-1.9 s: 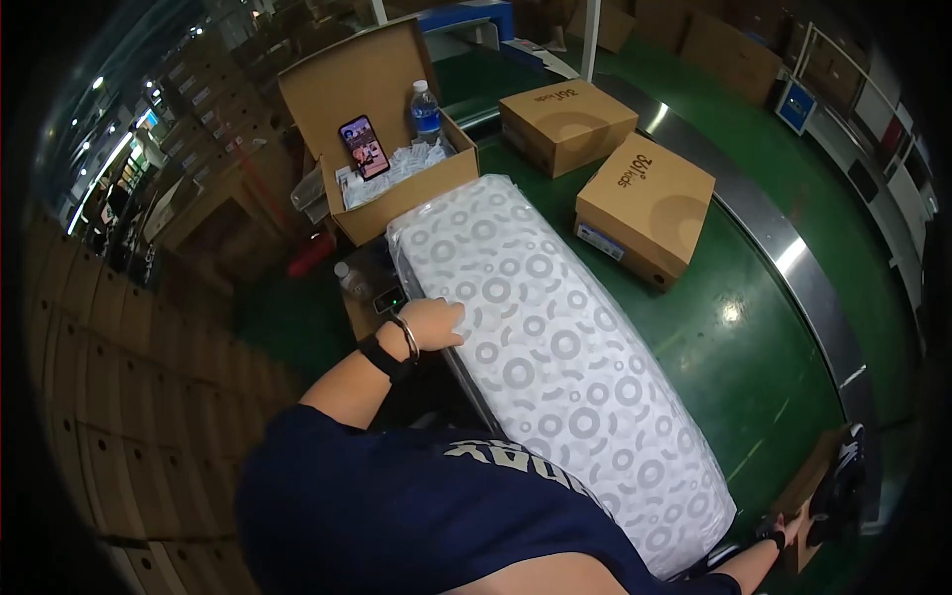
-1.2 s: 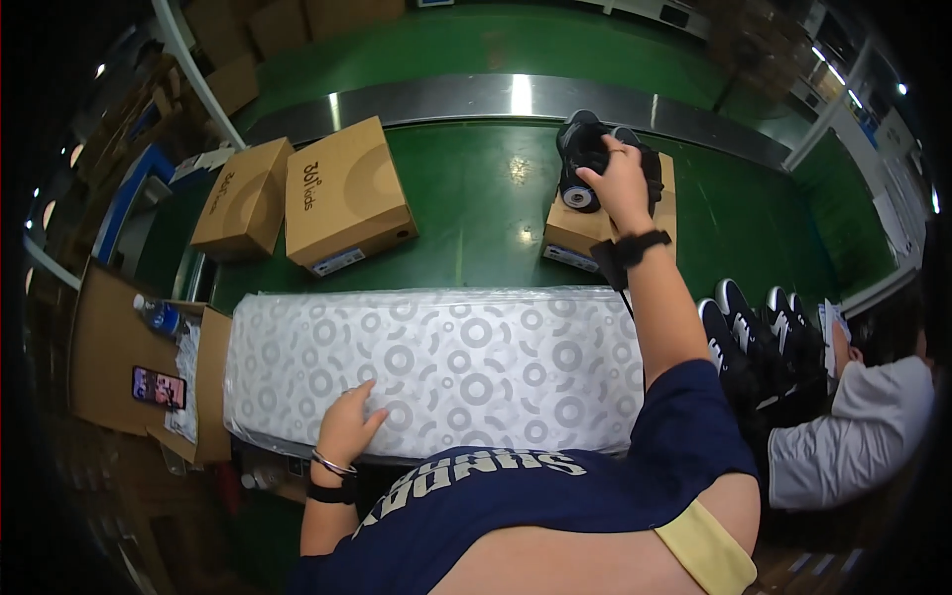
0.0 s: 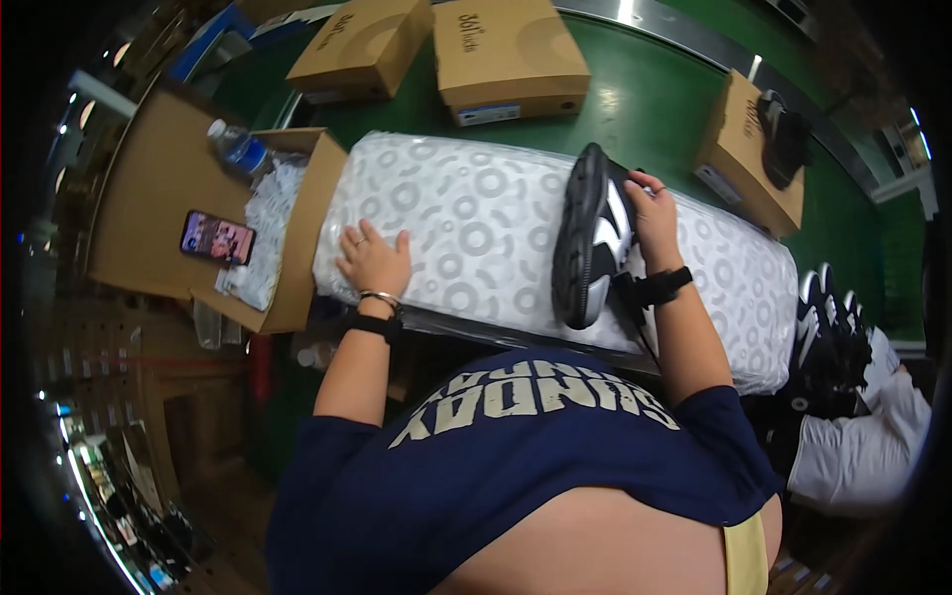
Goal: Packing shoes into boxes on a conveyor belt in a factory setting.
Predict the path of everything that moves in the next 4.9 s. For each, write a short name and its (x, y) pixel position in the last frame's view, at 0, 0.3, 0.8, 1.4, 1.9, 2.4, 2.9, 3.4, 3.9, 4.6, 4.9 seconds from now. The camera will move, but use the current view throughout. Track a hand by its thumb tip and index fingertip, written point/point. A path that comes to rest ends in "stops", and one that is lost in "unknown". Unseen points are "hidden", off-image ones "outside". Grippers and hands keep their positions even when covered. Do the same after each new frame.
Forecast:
black and white sneaker: (782, 138) (782, 138) (782, 138) (771, 130) (698, 233) (684, 270) (684, 270) hidden hidden hidden hidden
brown 361 kids shoebox: (748, 153) (748, 153) (748, 153) (748, 153) (748, 153) (748, 153) (748, 153) (748, 144) (682, 93) (749, 138) (793, 108)
patterned white tissue sheet: (506, 238) (481, 232) (653, 237) (625, 225) (634, 213) (601, 244) (703, 271) (645, 249) (615, 237) (606, 240) (601, 226)
left hand: (400, 234)/(357, 223) (395, 222)/(370, 207) (679, 240)/(667, 204) (665, 310)/(696, 264) (660, 347)/(669, 335) (587, 260)/(609, 216) (674, 207)/(662, 158) (648, 147)/(629, 121) (614, 156)/(607, 132) (570, 148)/(571, 111) (562, 255)/(562, 191)
right hand: (627, 181)/(628, 172) (631, 181)/(646, 167) (728, 220)/(710, 211) (791, 131)/(790, 126) (697, 301)/(708, 284) (755, 327)/(758, 321) (746, 303)/(746, 293) (769, 196)/(785, 179) (682, 163)/(699, 135) (743, 177)/(724, 180) (659, 292)/(678, 244)

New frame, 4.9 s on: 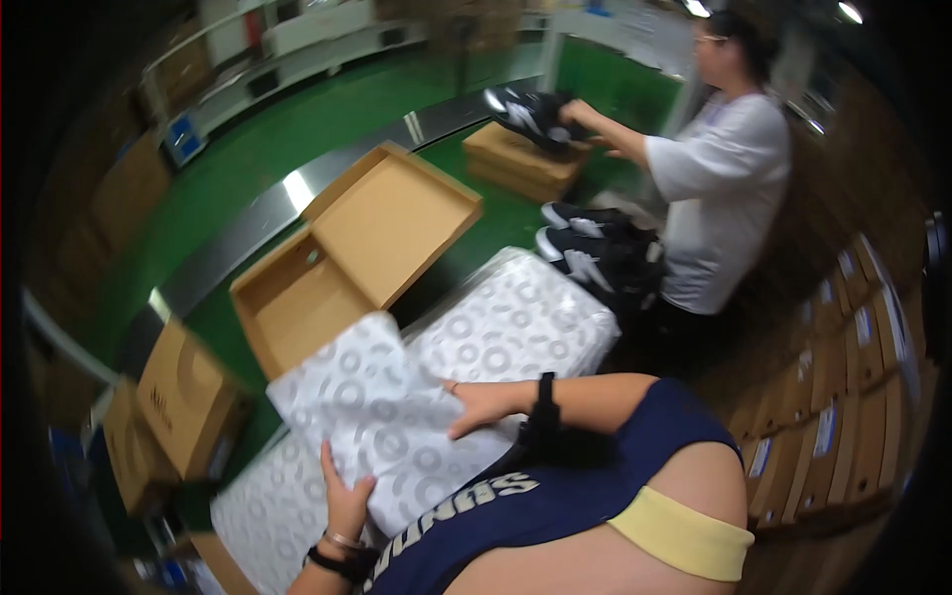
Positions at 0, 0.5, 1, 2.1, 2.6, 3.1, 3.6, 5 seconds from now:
black and white sneaker: (530, 119) (530, 119) (530, 119) (530, 119) (530, 119) (530, 119) (355, 319) (389, 433)
brown 361 kids shoebox: (345, 265) (345, 265) (306, 302) (324, 295) (285, 326) (256, 324) (204, 411) (204, 411)
brown 361 kids shoebox: (521, 161) (521, 161) (521, 161) (521, 161) (521, 161) (389, 243) (301, 366) (301, 366)
patterned white tissue sheet: (384, 416) (294, 301) (260, 333) (260, 333) hidden hidden hidden hidden
left hand: (372, 476)/(332, 434) (245, 327)/(233, 301) (196, 420)/(191, 411) (185, 430)/(178, 418) (273, 377)/(255, 363) (280, 371)/(257, 350) (345, 375)/(289, 342) unknown
right hand: (449, 426)/(434, 372) (329, 290)/(323, 281) (334, 349)/(324, 343) (430, 321)/(439, 306) (401, 265)/(417, 237) (396, 260)/(426, 221) (352, 294)/(338, 259) (580, 458)/(584, 463)

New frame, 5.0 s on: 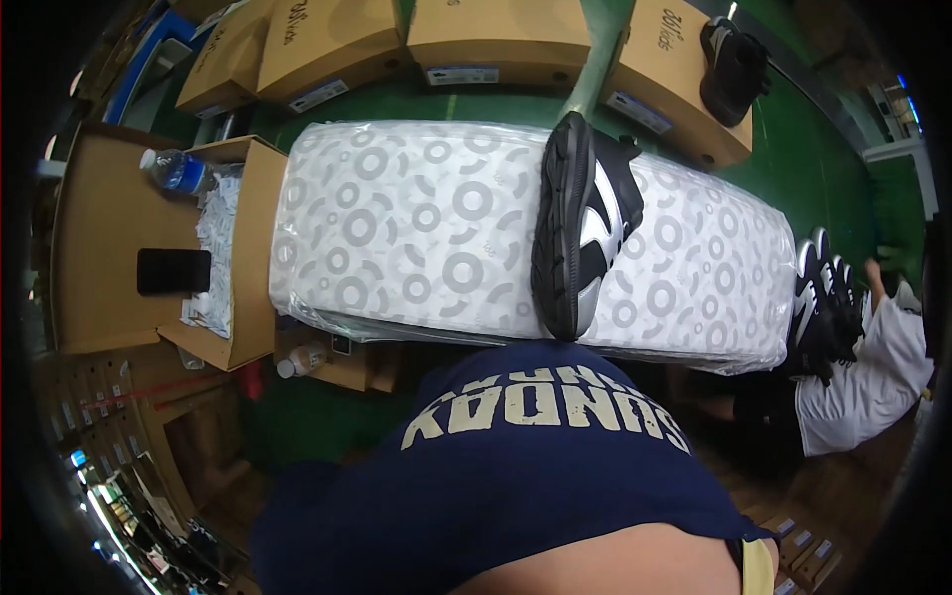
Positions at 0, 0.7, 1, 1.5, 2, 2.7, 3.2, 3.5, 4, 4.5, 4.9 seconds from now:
black and white sneaker: (585, 223) (585, 223) (585, 223) (585, 223) (580, 227) (590, 246) (580, 268) stops
patterned white tissue sheet: (483, 231) (483, 231) (483, 231) (483, 231) (483, 231) (460, 225) (479, 229) (479, 229) (435, 230) (375, 218) (487, 163)
right hand: (653, 407)/(649, 411) (646, 438)/(643, 440) (644, 437)/(642, 439) (701, 274)/(696, 240) (612, 170)/(626, 152) (622, 174)/(633, 157) (640, 176)/(648, 155) (639, 182)/(655, 155) (656, 171)/(665, 159) (597, 127)/(595, 108) (504, 133)/(493, 130)

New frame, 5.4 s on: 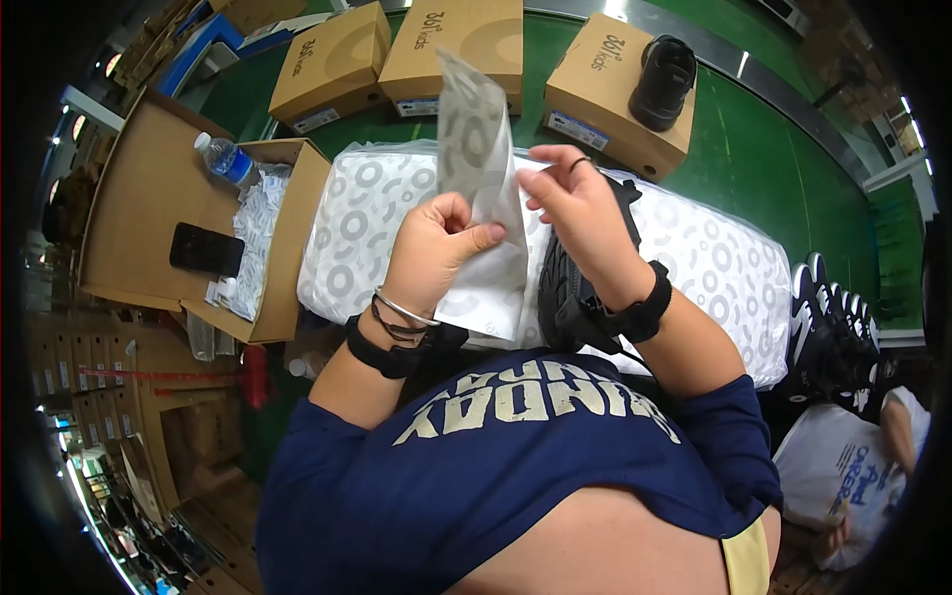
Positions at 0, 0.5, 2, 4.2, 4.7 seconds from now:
black and white sneaker: (662, 82) (662, 82) (708, 260) hidden hidden
brown 361 kids shoebox: (616, 97) (616, 97) (616, 97) (561, 67) (706, 101)
patterned white tissue sheet: (480, 193) (629, 225) (617, 244) stops
left hand: (500, 231)/(489, 232) (254, 206)/(240, 198) (628, 380)/(636, 382) (476, 65)/(467, 82) (614, 121)/(626, 138)
right hand: (521, 163)/(528, 157) (709, 205)/(691, 197) (667, 337)/(675, 325) (783, 189)/(797, 176) (753, 137)/(756, 158)

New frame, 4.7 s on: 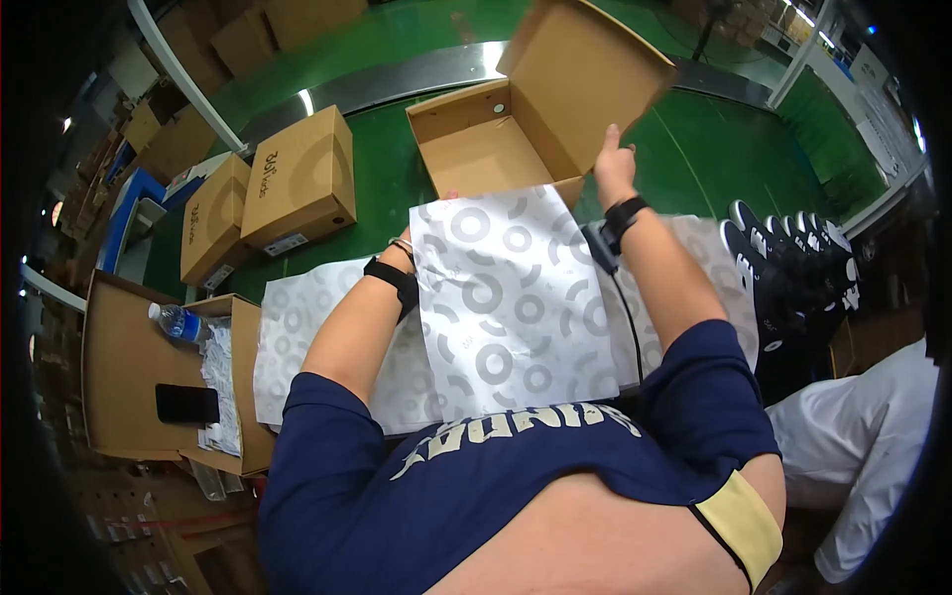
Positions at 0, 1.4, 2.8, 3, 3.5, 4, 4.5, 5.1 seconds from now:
brown 361 kids shoebox: (528, 126) (464, 150) (530, 130) (535, 141) stops
patterned white tissue sheet: (509, 297) (519, 317) (515, 298) (515, 298) (522, 304) (474, 184) (456, 136) (449, 147)
patterned white tissue sheet: (320, 335) (320, 335) (320, 335) (320, 335) (320, 335) (676, 273) (448, 256) (479, 263)
left hand: (452, 192)/(474, 200) (474, 339)/(460, 273) (425, 191)/(433, 212) (415, 194)/(420, 210) (477, 347)/(460, 300) (410, 212)/(397, 162) (396, 180)/(384, 147) (221, 375)/(217, 376)
right hand: (594, 130)/(613, 145) (679, 222)/(677, 223) (643, 132)/(632, 134) (622, 182)/(619, 193) (580, 354)/(578, 319) (568, 208)/(567, 190) (494, 189)/(506, 153) (641, 161)/(651, 148)

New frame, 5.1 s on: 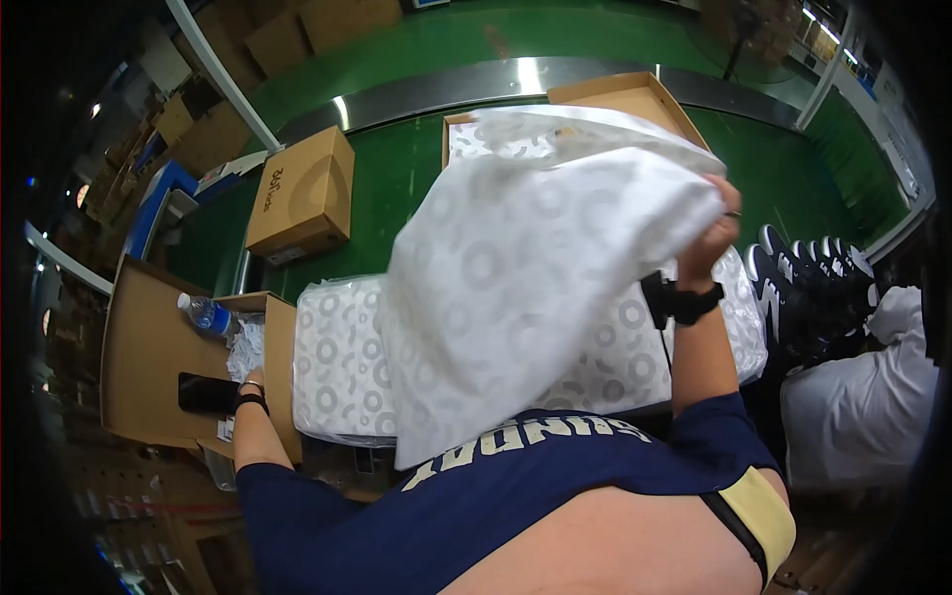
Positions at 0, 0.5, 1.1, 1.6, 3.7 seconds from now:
brown 361 kids shoebox: (580, 107) (580, 107) (560, 162) (489, 177) (462, 159)
patterned white tissue sheet: (535, 275) (669, 429) (756, 437) (715, 398) (565, 236)
small white desiccant packet: hidden (227, 255) (516, 140) hidden hidden
left hand: (246, 359)/(241, 360) (213, 258)/(217, 258) (652, 216)/(646, 171) (449, 253)/(449, 195) (332, 263)/(346, 240)
right hand: (688, 190)/(698, 178) (763, 299)/(765, 291) (802, 314)/(804, 303) (718, 253)/(715, 242) (739, 184)/(742, 176)

